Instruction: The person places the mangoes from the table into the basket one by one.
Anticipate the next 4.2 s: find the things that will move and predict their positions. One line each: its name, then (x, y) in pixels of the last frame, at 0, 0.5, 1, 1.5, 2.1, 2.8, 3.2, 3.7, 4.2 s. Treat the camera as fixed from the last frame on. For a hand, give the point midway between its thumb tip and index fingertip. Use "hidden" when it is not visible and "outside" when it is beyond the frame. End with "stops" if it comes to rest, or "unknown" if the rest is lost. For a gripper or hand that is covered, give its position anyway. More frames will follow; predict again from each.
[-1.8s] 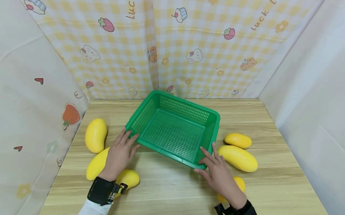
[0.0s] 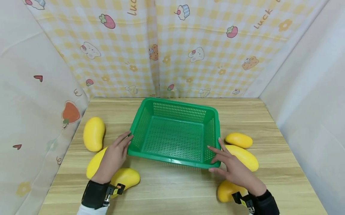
green plastic basket: (175, 133) (174, 135) (175, 135) (175, 140) (176, 147) (176, 150) stops
yellow mango: (122, 180) (122, 180) (122, 180) (122, 180) (122, 180) (122, 180) (122, 180) (111, 186) (108, 187)
left hand: (129, 141) (128, 134) (130, 132) (129, 140) (129, 150) (129, 153) (119, 161) (120, 179) (118, 182)
right hand: (210, 170) (213, 156) (215, 137) (217, 139) (219, 150) (220, 148) (223, 160) (221, 165) (220, 164)

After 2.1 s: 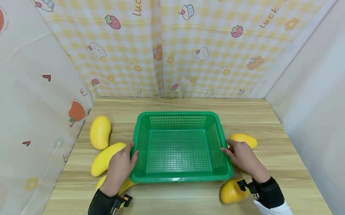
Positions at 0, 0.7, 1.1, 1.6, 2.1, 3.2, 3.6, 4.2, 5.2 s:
yellow mango: (119, 185) (119, 185) (119, 185) (116, 183) (112, 185) (112, 165) (115, 151) (139, 137) (160, 135)
left hand: (133, 149) (133, 152) (123, 159) (124, 177) (122, 180) (104, 163) (107, 150) (126, 135) (150, 129)
right hand: (223, 150) (224, 148) (227, 161) (225, 166) (224, 165) (223, 167) stops

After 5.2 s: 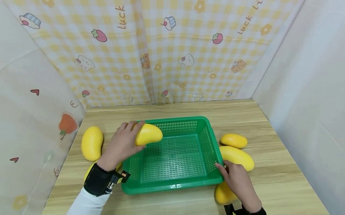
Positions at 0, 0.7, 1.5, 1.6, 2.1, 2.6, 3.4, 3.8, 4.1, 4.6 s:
yellow mango: (141, 135) (156, 132) (160, 137) (160, 137) (160, 138) (159, 138) (157, 141) stops
left hand: (142, 135) (156, 134) (161, 138) (161, 138) (161, 138) (160, 140) (159, 144) stops

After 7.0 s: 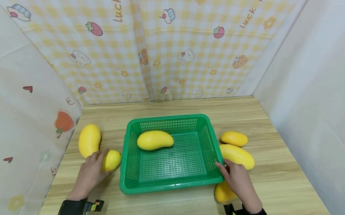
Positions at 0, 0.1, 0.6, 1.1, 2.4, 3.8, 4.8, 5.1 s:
long yellow mango: (103, 165) (104, 165) (103, 165) (100, 159) (133, 135) (183, 135) (186, 139) (187, 140)
left hand: (106, 163) (105, 164) (105, 164) (102, 157) (136, 134) (185, 133) (189, 137) (191, 137)

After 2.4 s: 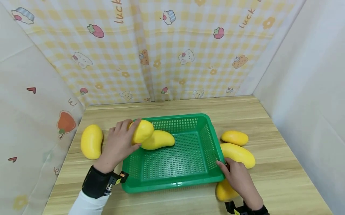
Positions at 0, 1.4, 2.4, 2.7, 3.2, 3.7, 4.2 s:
long yellow mango: (135, 135) (184, 134) (187, 138) stops
left hand: (138, 134) (186, 133) (190, 136) (191, 137) stops

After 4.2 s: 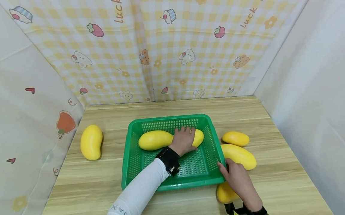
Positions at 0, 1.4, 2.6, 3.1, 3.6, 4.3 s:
left hand: (194, 139) (172, 128) (103, 129) (90, 135) (80, 137) (85, 138)

